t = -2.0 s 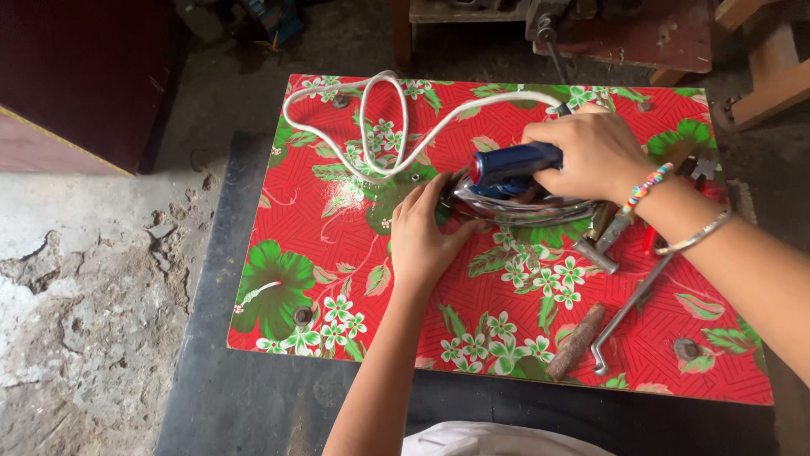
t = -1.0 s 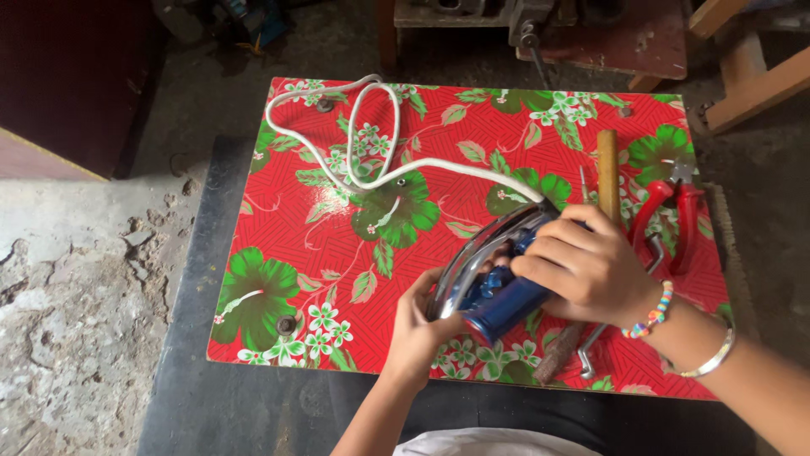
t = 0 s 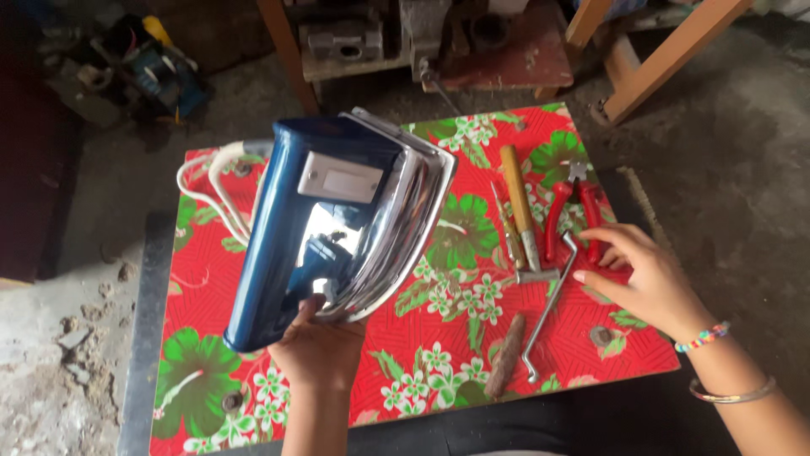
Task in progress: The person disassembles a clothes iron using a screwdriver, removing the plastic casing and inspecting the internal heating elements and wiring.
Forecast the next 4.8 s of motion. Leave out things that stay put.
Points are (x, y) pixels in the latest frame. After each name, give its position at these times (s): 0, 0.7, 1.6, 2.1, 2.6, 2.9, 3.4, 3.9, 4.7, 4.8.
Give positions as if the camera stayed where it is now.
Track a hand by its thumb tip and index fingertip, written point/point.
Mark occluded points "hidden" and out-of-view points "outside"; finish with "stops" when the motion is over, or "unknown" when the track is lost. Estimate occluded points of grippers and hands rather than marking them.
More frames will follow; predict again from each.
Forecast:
blue and chrome clothes iron: (342, 228) (351, 254) (418, 267) (411, 276) (410, 276) (369, 290) (369, 290) (369, 290) (387, 280) (386, 272)
small metal nut: (326, 223) (326, 223) (326, 223) (326, 223) (326, 223) (326, 223) (318, 235) (308, 242) (290, 254) (290, 254)
left hand: (306, 299)/(302, 273) (288, 307)/(308, 281) (371, 283)/(361, 250) (381, 296)/(371, 261) (374, 298)/(359, 263) (257, 340)/(241, 321) (258, 309)/(256, 305) (310, 255)/(294, 268) (374, 316)/(343, 276) (372, 317)/(349, 284)
right hand: (583, 273)/(588, 236) (579, 228)/(586, 208) (467, 275)/(472, 243) (467, 277)/(468, 250) (485, 277)/(478, 242) (470, 188)/(457, 169) (337, 231)/(320, 227) (329, 237)/(296, 227) (438, 244)/(427, 224) (445, 234)/(434, 215)

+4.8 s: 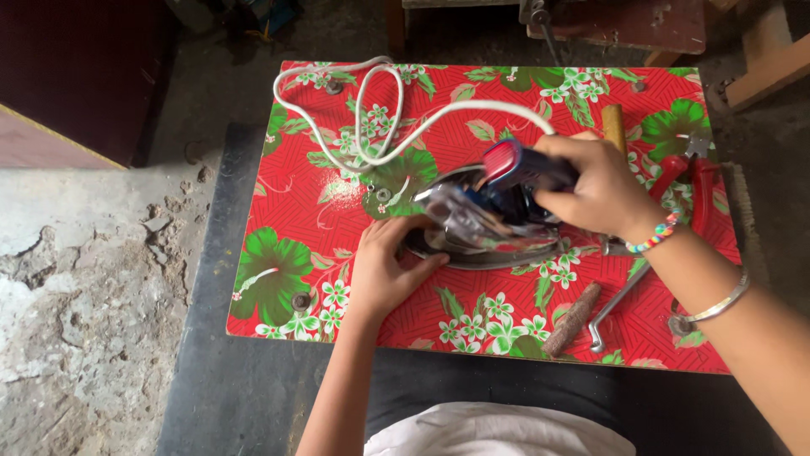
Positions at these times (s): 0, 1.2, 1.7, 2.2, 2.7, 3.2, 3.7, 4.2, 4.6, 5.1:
blue and chrome clothes iron: (496, 209) (528, 190) (532, 193) (536, 194) (548, 188) (555, 184) (557, 182) (552, 190) stops
left hand: (446, 262)/(429, 225) (458, 272)/(457, 256) (462, 279)/(454, 245) (485, 316)/(480, 278) (528, 304)/(504, 264) (524, 297)/(508, 254) (523, 295)/(507, 260) (522, 294)/(507, 268) stops
right hand: (540, 193)/(533, 169) (608, 146)/(602, 115) (605, 137)/(602, 126) (627, 103)/(575, 117) (562, 114)/(552, 113) (619, 99)/(563, 108) (590, 108)/(555, 116) (548, 133)/(559, 119) (547, 136)/(558, 127) (552, 130)/(558, 122)

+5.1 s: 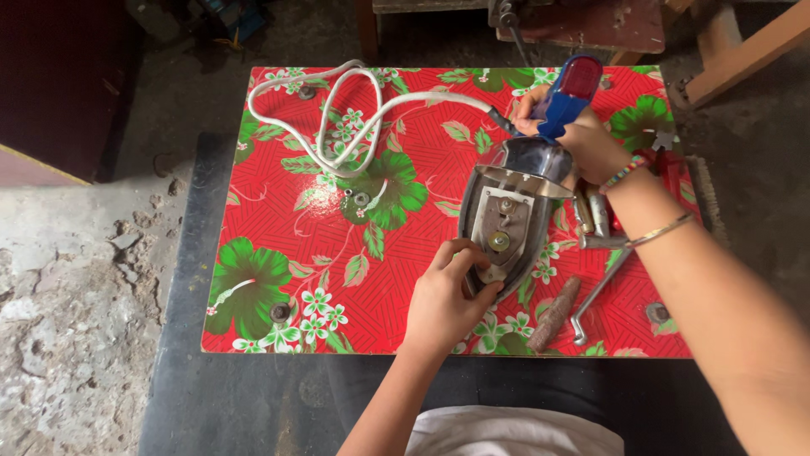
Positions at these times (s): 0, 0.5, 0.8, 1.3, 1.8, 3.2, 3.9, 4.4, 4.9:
blue and chrome clothes iron: (521, 190) (521, 188) (520, 188) (510, 213) (510, 215) (510, 214) (513, 208) (521, 213) (528, 211)
left hand: (501, 288)/(483, 268) (500, 290)/(484, 268) (501, 291)/(484, 269) (498, 286)/(477, 257) (494, 295)/(478, 253) (468, 264)/(480, 236) (497, 253)/(446, 192) (535, 219)/(529, 180) (539, 221)/(522, 180)
right hand: (521, 129)/(526, 121) (519, 127)/(527, 115) (517, 127)/(527, 116) (510, 156)/(515, 149) (514, 181)/(522, 97) (537, 178)/(528, 144) (544, 170)/(536, 132) (542, 170)/(531, 142) (576, 187)/(583, 179)

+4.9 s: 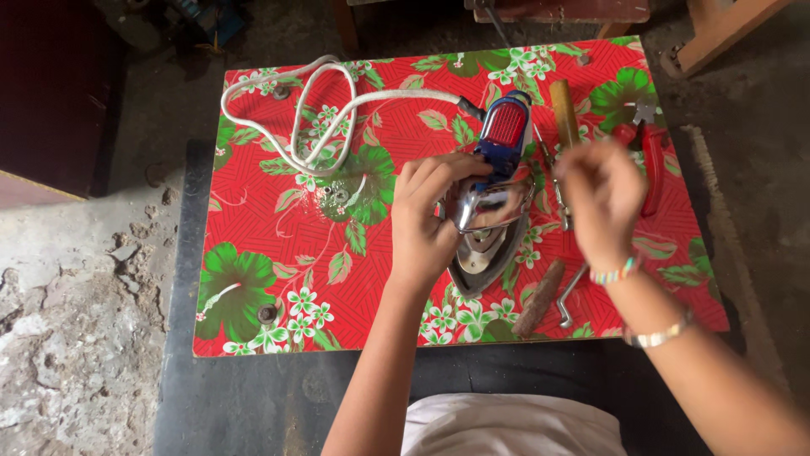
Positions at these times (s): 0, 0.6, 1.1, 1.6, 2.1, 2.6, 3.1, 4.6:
left hand: (503, 209)/(483, 169) (501, 215)/(477, 172) (511, 214)/(478, 167) (506, 208)/(474, 167) (472, 207)/(463, 172) (471, 199)/(455, 164) (473, 195)/(434, 146) (458, 179)/(446, 156)
right hand: (550, 171)/(557, 162) (481, 279)/(468, 265) (476, 277)/(469, 257) (486, 281)/(472, 257) (492, 282)/(491, 269) (493, 292)/(485, 274) (536, 257)/(526, 244) (517, 263)/(516, 246)

